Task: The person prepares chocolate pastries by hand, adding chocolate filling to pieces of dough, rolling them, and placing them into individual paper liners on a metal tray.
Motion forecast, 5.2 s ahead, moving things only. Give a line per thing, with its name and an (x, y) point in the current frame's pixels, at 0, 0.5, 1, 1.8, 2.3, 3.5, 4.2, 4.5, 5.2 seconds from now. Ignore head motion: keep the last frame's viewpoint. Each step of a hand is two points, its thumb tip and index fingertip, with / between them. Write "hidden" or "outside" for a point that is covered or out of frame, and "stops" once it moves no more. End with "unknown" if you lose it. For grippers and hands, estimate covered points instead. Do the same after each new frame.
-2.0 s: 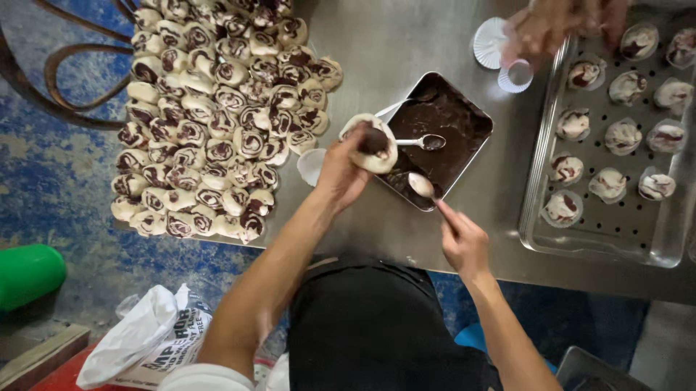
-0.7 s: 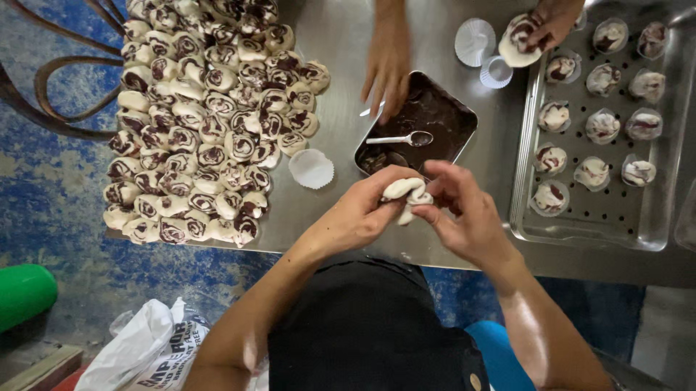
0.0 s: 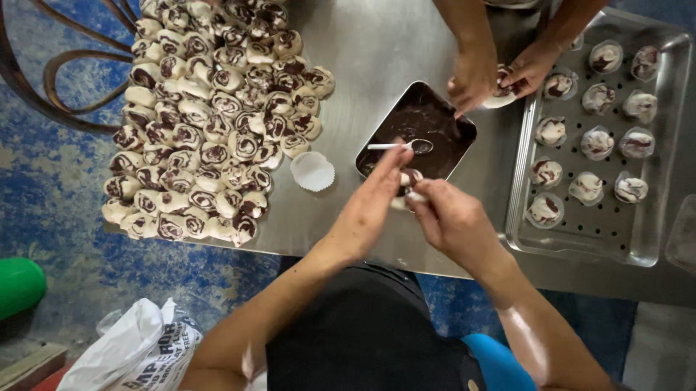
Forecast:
chocolate swirl dough piece: (407, 189) (396, 197) (398, 214) (380, 207) (336, 218) (549, 152) (627, 233) stops
chocolate swirl dough piece: (295, 144) (295, 144) (295, 144) (295, 144) (295, 144) (295, 144) (295, 144) (295, 144) (307, 244)
white paper liner: hidden hidden hidden hidden hidden (547, 156) (627, 235) stops
left hand: (394, 171)/(406, 143) (377, 207)/(395, 169) (368, 177)/(425, 181) (370, 169)/(401, 186) (349, 185)/(358, 184) (277, 175)/(265, 162) (559, 306)/(578, 287) (556, 319)/(574, 296) (269, 165)/(319, 127)
right hand: (413, 201)/(419, 186) (414, 213)/(412, 191) (413, 220)/(414, 203) (398, 214)/(403, 201) (370, 231)/(365, 193) (515, 176)/(531, 176) (498, 178)/(494, 171) (359, 145)/(361, 132) (349, 221)/(345, 198)

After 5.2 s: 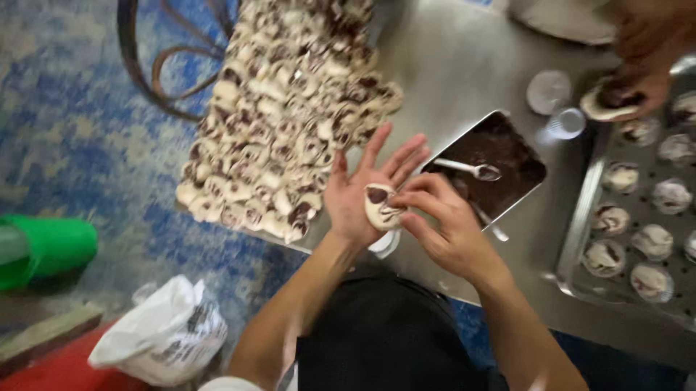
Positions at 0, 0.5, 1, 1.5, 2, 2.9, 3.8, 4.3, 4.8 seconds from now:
chocolate swirl dough piece: (381, 205) (411, 226) (425, 227) (426, 248) (401, 225) (414, 222) (420, 224) (437, 202) (437, 195)
metal spoon: (486, 220) (486, 220) (486, 220) (486, 220) (480, 209) (491, 205) (472, 208) (471, 211) (473, 203)
left hand: (336, 148)/(390, 126) (382, 149)/(444, 130) (413, 153)/(471, 139) (415, 182)/(456, 172) (414, 219)/(413, 218) (419, 220)/(421, 211) (425, 216)/(428, 220) (434, 186)/(446, 187) (456, 198)/(449, 184)
right hand: (396, 218)/(400, 194) (441, 238)/(432, 220) (428, 228)/(491, 169) (463, 259)/(470, 250) (487, 235)/(505, 230) (497, 240)/(496, 221) (488, 229)/(476, 217) (483, 242)/(480, 218) (472, 235)/(477, 213)

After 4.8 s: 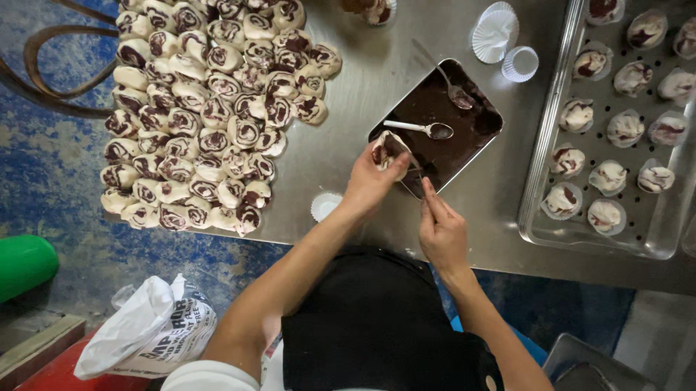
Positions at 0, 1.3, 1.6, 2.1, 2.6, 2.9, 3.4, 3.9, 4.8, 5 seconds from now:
chocolate swirl dough piece: (390, 153) (377, 150) (381, 152) (391, 154) (407, 177) (420, 181) (420, 185) (420, 190) (434, 171) (441, 168)
metal spoon: (418, 167) (436, 186) (420, 168) hidden hidden hidden hidden hidden hidden hidden
left hand: (405, 158)/(398, 141) (381, 149)/(379, 133) (378, 144)/(380, 130) (394, 161)/(389, 132) (412, 192)/(415, 157) (414, 186)/(428, 164) (417, 189)/(435, 171) (422, 155)/(437, 151) (424, 175)/(439, 158) (404, 172)/(431, 141)
right hand: (424, 200)/(425, 177) (454, 214)/(448, 195) (431, 186)/(428, 172) (413, 172)/(419, 164) (438, 190)/(449, 169) (436, 195)/(446, 181) (427, 203)/(432, 189) (417, 206)/(431, 172) (431, 187)/(444, 177) (450, 181)/(459, 171)

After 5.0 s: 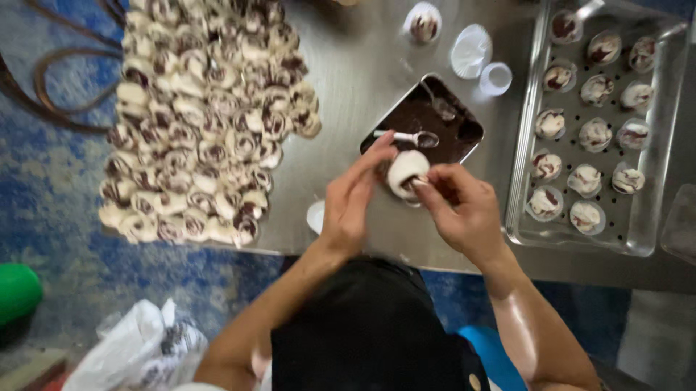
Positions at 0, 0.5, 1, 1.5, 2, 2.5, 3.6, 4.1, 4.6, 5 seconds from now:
chocolate swirl dough piece: (408, 175) (397, 206) (410, 207) (392, 187) (394, 189) (387, 186) (299, 226) (407, 214) (482, 228) (428, 236)
stack of white paper liners: (319, 216) (319, 216) (319, 216) (319, 216) (319, 216) (319, 216) (301, 217) (288, 203) stops
white paper liner: hidden hidden hidden hidden hidden hidden (297, 216) (404, 217) (479, 226) (428, 237)
white paper liner: hidden hidden hidden hidden hidden hidden (313, 234) (337, 252) stops
left hand: (374, 180)/(394, 151) (371, 208)/(409, 172) (391, 167)/(442, 169) (373, 152)/(413, 160) (393, 167)/(409, 159) (371, 156)/(388, 160) (270, 206)/(293, 202) (266, 211)/(255, 197) (387, 202)/(387, 178) (485, 386)/(509, 345)
right hand: (420, 187)/(426, 177) (418, 215)/(426, 174) (428, 204)/(432, 187) (418, 189)/(426, 167) (410, 193)/(417, 172) (409, 194)/(410, 172) (307, 220)/(299, 199) (353, 231)/(349, 208) (432, 232)/(447, 214) (354, 186)/(353, 166)

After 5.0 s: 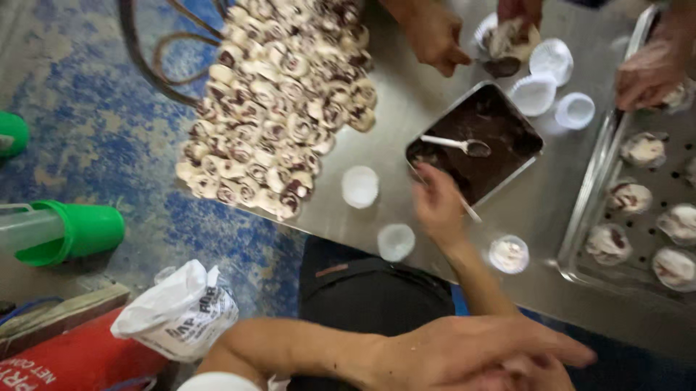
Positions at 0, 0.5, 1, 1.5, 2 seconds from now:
chocolate swirl dough piece: (361, 117) (328, 105) (344, 199) (352, 204) (353, 208)
left hand: (513, 384)/(552, 353) (251, 220)/(295, 215) (324, 140)/(370, 121) (374, 151)/(419, 131) (366, 237)/(384, 214)
right hand: (419, 186)/(422, 167) (322, 120)/(328, 112) (367, 173)/(368, 161) (366, 180)/(400, 119) (378, 224)/(379, 215)

